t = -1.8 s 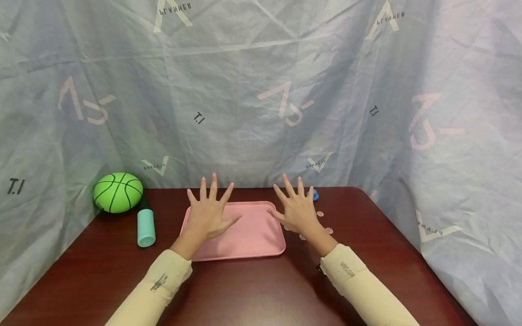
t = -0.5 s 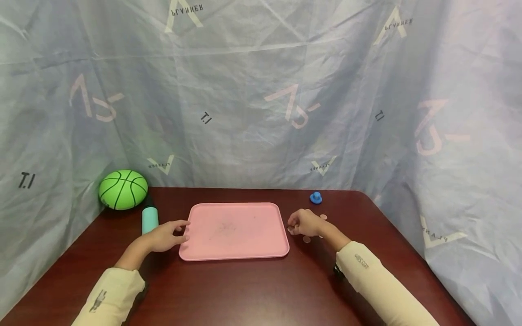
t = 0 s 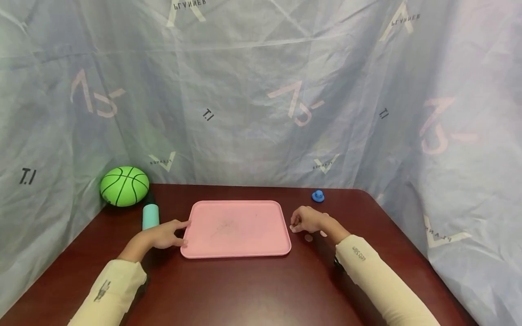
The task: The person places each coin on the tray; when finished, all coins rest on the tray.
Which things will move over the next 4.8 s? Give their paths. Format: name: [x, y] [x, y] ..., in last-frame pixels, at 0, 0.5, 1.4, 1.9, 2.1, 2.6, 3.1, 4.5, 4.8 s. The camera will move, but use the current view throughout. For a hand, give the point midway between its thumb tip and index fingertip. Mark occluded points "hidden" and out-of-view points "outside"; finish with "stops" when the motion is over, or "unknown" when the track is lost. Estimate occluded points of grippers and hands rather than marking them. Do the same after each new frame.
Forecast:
small copper coin: [293, 228] [292, 226] [287, 221] [265, 214] [261, 216] [256, 218] [241, 216] [211, 211] [212, 211]
right hand: [294, 229] [295, 228] [290, 223] [267, 214] [264, 217] [258, 219] [244, 216] [213, 212] [218, 213]

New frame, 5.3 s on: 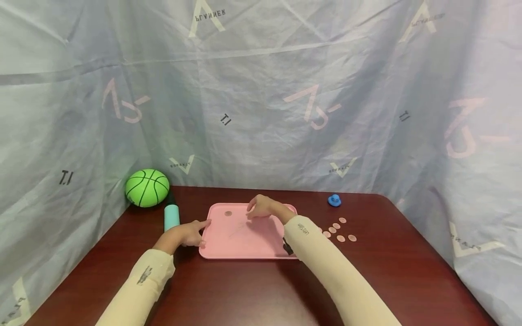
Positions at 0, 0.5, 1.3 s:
right hand: [251, 215] [280, 210] unknown

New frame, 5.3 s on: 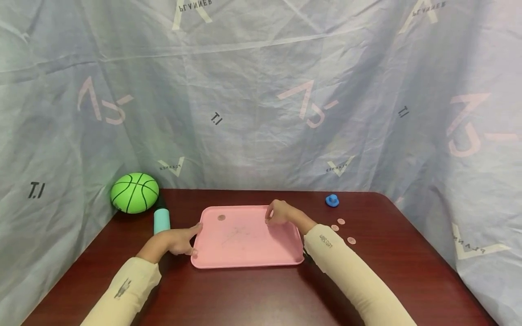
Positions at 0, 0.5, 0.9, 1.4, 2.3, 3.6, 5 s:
small copper coin: [268, 220] [257, 219] [243, 219] [232, 218] stops
right hand: [269, 223] [259, 220] [245, 220] [235, 219] [237, 219] [287, 222] [318, 235]

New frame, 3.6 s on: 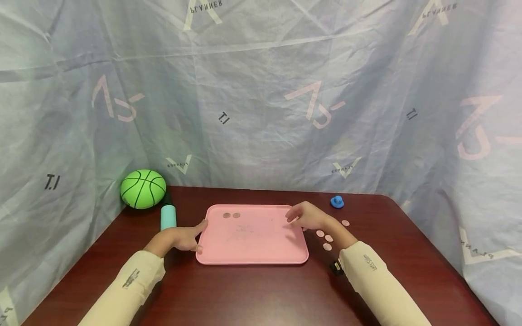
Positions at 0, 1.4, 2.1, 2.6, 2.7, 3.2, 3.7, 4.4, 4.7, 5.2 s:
small copper coin: [320, 233] [320, 234] [318, 232] [319, 234] [318, 234] [314, 233] [298, 225] [278, 222] [272, 221] [263, 220]
right hand: [292, 221] [323, 235] [323, 235] [322, 236] [322, 237] [317, 235] [302, 224] [282, 224] [275, 222] [266, 220]

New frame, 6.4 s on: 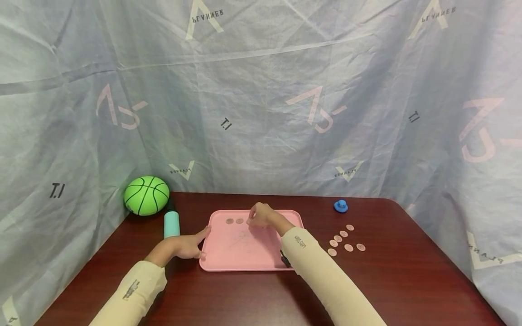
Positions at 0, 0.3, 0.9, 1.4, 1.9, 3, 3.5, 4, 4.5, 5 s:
right hand: [252, 223] [252, 222] [253, 220] [266, 220] [279, 224] [323, 240] [333, 250] [335, 253] stops

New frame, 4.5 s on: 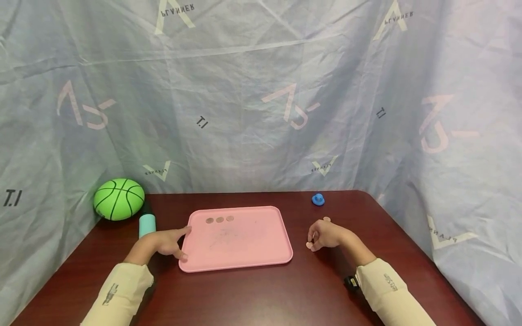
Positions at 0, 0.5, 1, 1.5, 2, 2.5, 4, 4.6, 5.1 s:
small copper coin: [309, 244] [311, 244] [309, 244] [307, 244] [292, 233] [277, 230] [256, 226] [250, 224] [243, 221]
right hand: [312, 247] [315, 246] [313, 247] [309, 247] [295, 234] [280, 230] [259, 227] [253, 225] [247, 223]

